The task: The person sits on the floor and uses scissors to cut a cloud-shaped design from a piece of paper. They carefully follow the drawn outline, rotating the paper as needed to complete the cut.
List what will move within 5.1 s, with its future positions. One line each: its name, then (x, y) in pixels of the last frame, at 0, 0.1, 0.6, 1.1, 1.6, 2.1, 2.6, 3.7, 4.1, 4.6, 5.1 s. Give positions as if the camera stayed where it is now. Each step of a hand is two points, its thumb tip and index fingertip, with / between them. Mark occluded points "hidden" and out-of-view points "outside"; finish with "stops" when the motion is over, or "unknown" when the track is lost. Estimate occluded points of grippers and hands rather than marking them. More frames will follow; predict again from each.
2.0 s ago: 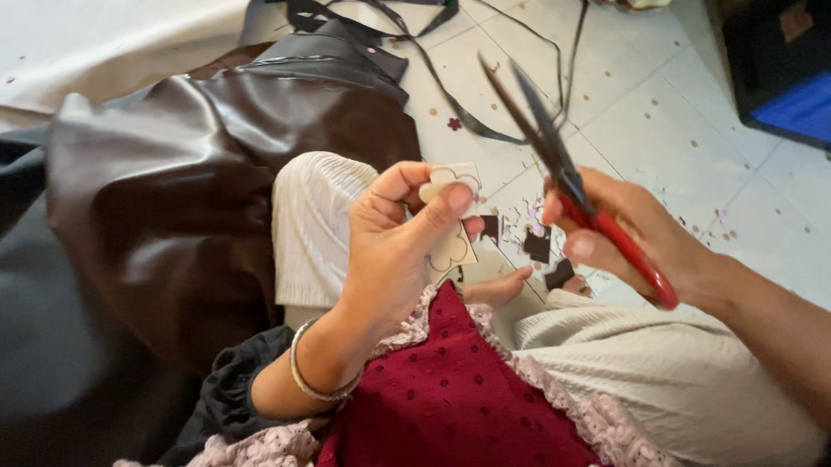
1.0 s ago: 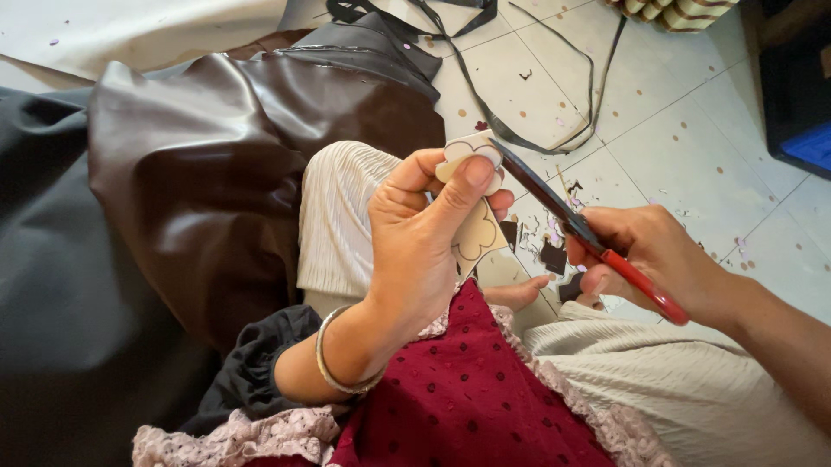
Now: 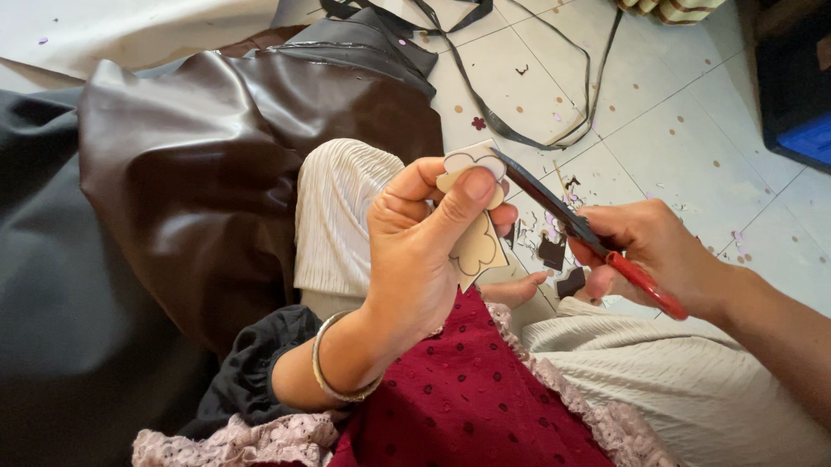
red-handled scissors: (587, 236) (591, 236) (602, 237) (623, 244) (624, 249) (623, 252) (636, 231) (619, 243) (610, 238) (605, 241) (601, 236)
small white flower-shaped cutout: (473, 173) (474, 174) (475, 180) (478, 198) (470, 206) (463, 213) (462, 177) (554, 212) stops
paper piece with drawn flower outline: (478, 249) (478, 252) (471, 256) (450, 270) (429, 274) (419, 277) (432, 238) (504, 272) (504, 269) (504, 277) (516, 275)
left hand: (474, 180)/(475, 174) (475, 182)/(477, 179) (478, 188)/(481, 179) (488, 208)/(487, 203) (484, 219)/(482, 215) (480, 225)/(475, 221) (466, 175)/(469, 182) (547, 208)/(533, 195) (535, 203)/(532, 206) stops
right hand: (586, 292)/(604, 267) (582, 295)/(607, 265) (597, 305)/(620, 261) (625, 304)/(645, 263) (620, 313)/(643, 262) (616, 316)/(628, 263) (631, 305)/(639, 246) (669, 305)/(604, 279) (645, 290)/(600, 271) (642, 285)/(590, 278) (652, 288)/(599, 275)

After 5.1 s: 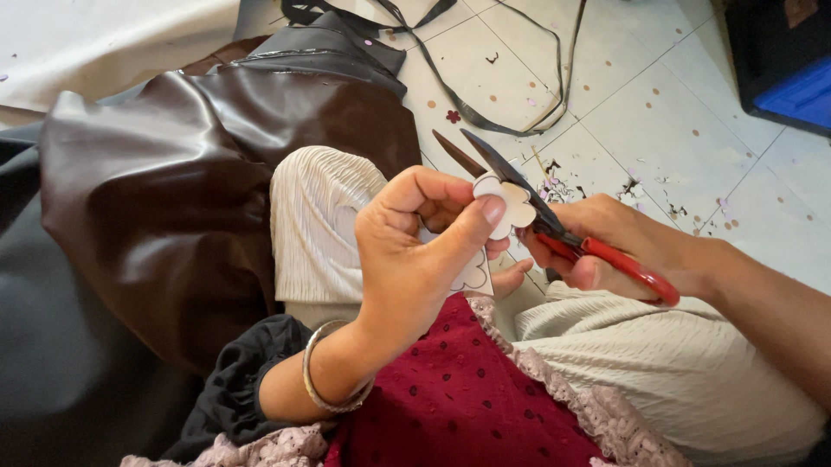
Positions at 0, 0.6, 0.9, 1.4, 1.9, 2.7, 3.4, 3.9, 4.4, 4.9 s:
small white flower-shaped cutout: (504, 206) (506, 210) (507, 214) (512, 224) (501, 217) (491, 219) (481, 241) (468, 235) (460, 227) (457, 236)
paper piece with drawn flower outline: (473, 275) (474, 279) (474, 283) (473, 290) (465, 282) (445, 275) (421, 285) (409, 273) stops
left hand: (488, 203)/(476, 203) (489, 210)/(478, 208) (493, 215)/(479, 212) (500, 223)/(486, 220) (488, 219)/(480, 203) (479, 216)/(477, 205) (474, 236)/(469, 229) (469, 225)/(467, 216) (460, 219)/(457, 213) (457, 223)/(447, 223)
right hand: (599, 276)/(564, 263) (598, 282)/(580, 255) (601, 281)/(580, 263) (610, 281)/(579, 266) (564, 275)/(567, 250) (596, 287)/(586, 255) (579, 308)/(597, 256) (555, 292)/(581, 261) (563, 287)/(584, 256) (568, 295)/(583, 260)

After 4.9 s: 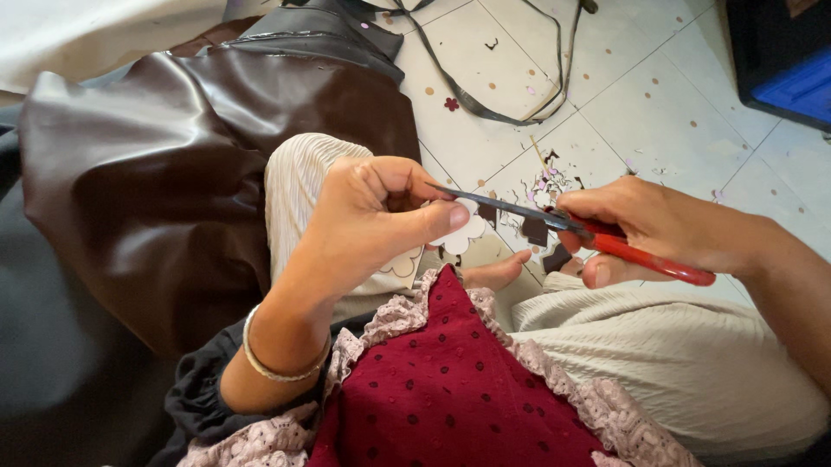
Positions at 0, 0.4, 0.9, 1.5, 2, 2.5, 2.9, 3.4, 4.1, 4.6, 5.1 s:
red-handled scissors: (567, 226) (567, 224) (569, 220) (613, 152) (614, 160) (603, 171) (614, 166) (607, 166) (615, 155) (577, 164) (558, 188)
small white flower-shaped cutout: (458, 226) (457, 228) (460, 222) (538, 203) (540, 220) (543, 239) (548, 228) (531, 202) (515, 205) (490, 187) (474, 175)
paper piece with drawn flower outline: (403, 266) (403, 266) (407, 262) (482, 276) (471, 293) (473, 294) (467, 289) (458, 274) (461, 281) (461, 262) (450, 259)
left hand: (460, 212)/(449, 212) (460, 211)/(452, 211) (460, 207)/(453, 206) (524, 213)/(520, 213) (522, 221)/(522, 214) (525, 221)/(521, 227) (514, 216)/(520, 215) (494, 193)/(501, 197) (498, 212)/(500, 200) (491, 182)/(486, 172) (479, 177)/(478, 168)
right hand: (573, 287)/(587, 251) (561, 283)/(598, 248) (564, 277)/(602, 251) (551, 215)/(594, 203) (556, 213)/(592, 200) (551, 215)/(584, 196) (560, 202)/(592, 183) (556, 212)/(584, 197) (557, 204)/(587, 187) (548, 222)/(558, 205) (567, 237)/(562, 241)

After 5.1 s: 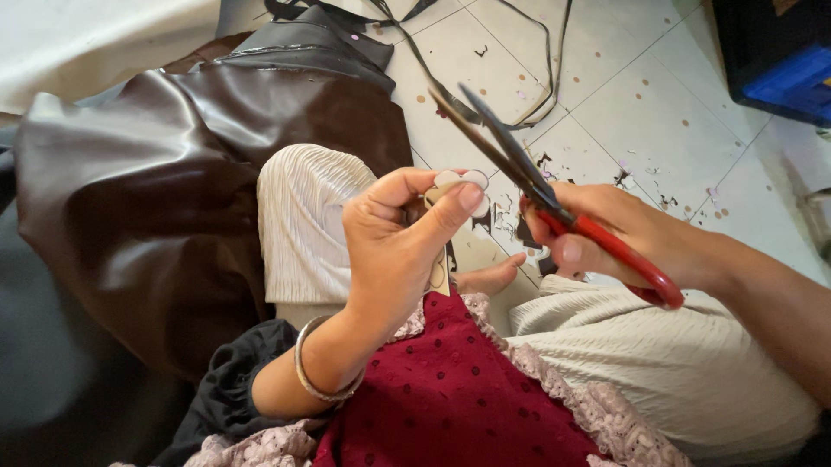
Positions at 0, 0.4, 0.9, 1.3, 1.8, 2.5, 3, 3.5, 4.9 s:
red-handled scissors: (545, 201) (539, 212) (536, 222) (537, 224) (539, 221) (540, 222) (536, 220) (581, 172) outside
small white flower-shaped cutout: (462, 191) (467, 192) (469, 199) (468, 200) (467, 200) (467, 201) (467, 198) (510, 216) (684, 249)
paper piece with drawn flower outline: (440, 274) (440, 273) (439, 279) (439, 277) (436, 276) (439, 278) (443, 277) (461, 282) (422, 261)
left hand: (467, 193)/(466, 183) (473, 194)/(469, 194) (476, 200)/(465, 209) (474, 198)/(468, 209) (472, 199)/(467, 204) (471, 196)/(468, 208) (471, 194)/(469, 205) (502, 216)/(499, 202) (424, 207)/(450, 202)
right hand: (553, 251)/(551, 252) (549, 263)/(560, 254) (543, 273)/(558, 257) (541, 273)/(557, 256) (551, 260)/(569, 256) (556, 275)/(563, 257) (538, 289)/(572, 253) (534, 225)/(569, 203) (706, 256)/(730, 257)

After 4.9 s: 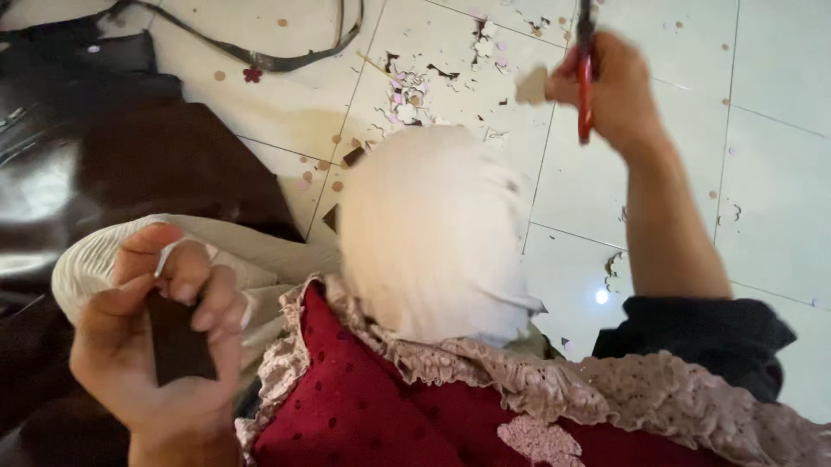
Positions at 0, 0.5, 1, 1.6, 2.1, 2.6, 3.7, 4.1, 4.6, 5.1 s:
red-handled scissors: (586, 58) (597, 160) (637, 189) (556, 232) (580, 232) (580, 232) outside (180, 87) (185, 169) (343, 275)
small white flower-shaped cutout: (532, 86) (540, 198) (560, 223) (561, 226) (577, 225) (631, 264) hidden hidden hidden hidden
paper piece with drawn flower outline: (178, 337) (127, 334) (131, 332) hidden hidden hidden (183, 221) (173, 242) outside outside
left hand: (130, 283)/(170, 249) (108, 272)/(117, 251) (127, 274)/(127, 299) (132, 282)/(120, 317) unknown
right hand: (549, 85)/(570, 71) (550, 191)/(558, 186) (566, 228)/(585, 221) (522, 264)/(535, 261) (573, 225)/(585, 221) (563, 261)/(570, 255) (294, 80)/(330, 13) (215, 209)/(249, 165) (232, 225)/(241, 187) (351, 356)/(318, 268)

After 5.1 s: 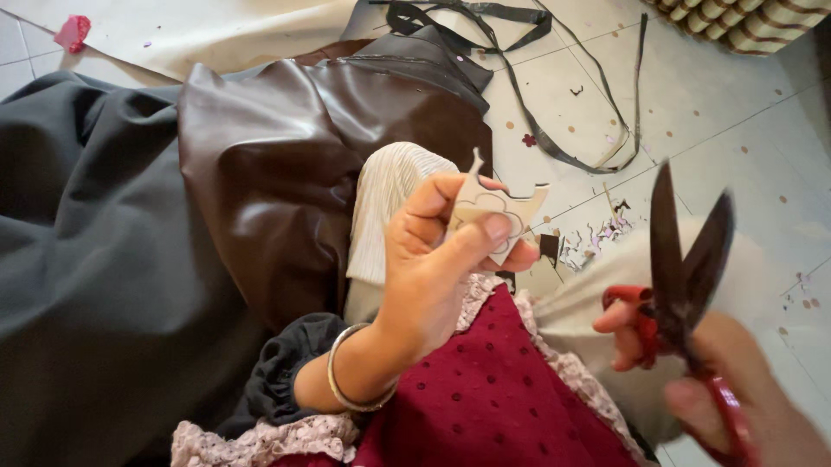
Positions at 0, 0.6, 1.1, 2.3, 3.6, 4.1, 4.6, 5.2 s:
red-handled scissors: (675, 324) (560, 351) (565, 354) (578, 347) (565, 357) (567, 358) (567, 362) (581, 370)
paper piece with drawn flower outline: (492, 217) (526, 265) (542, 278) (530, 269) (533, 269) (537, 272) (537, 270) (536, 280)
left hand: (495, 220)/(492, 193) (531, 267)/(531, 254) (552, 283)/(551, 261) (545, 277)/(542, 250) (547, 279)/(538, 252) (551, 287)/(542, 254) (551, 287)/(547, 255) (547, 297)/(550, 265)
right hand: (658, 370)/(623, 303) (547, 376)/(545, 358) (548, 383)/(549, 371) (568, 379)/(557, 364) (554, 392)/(560, 379) (567, 400)/(566, 386) (566, 402)/(569, 390) (578, 409)/(583, 394)

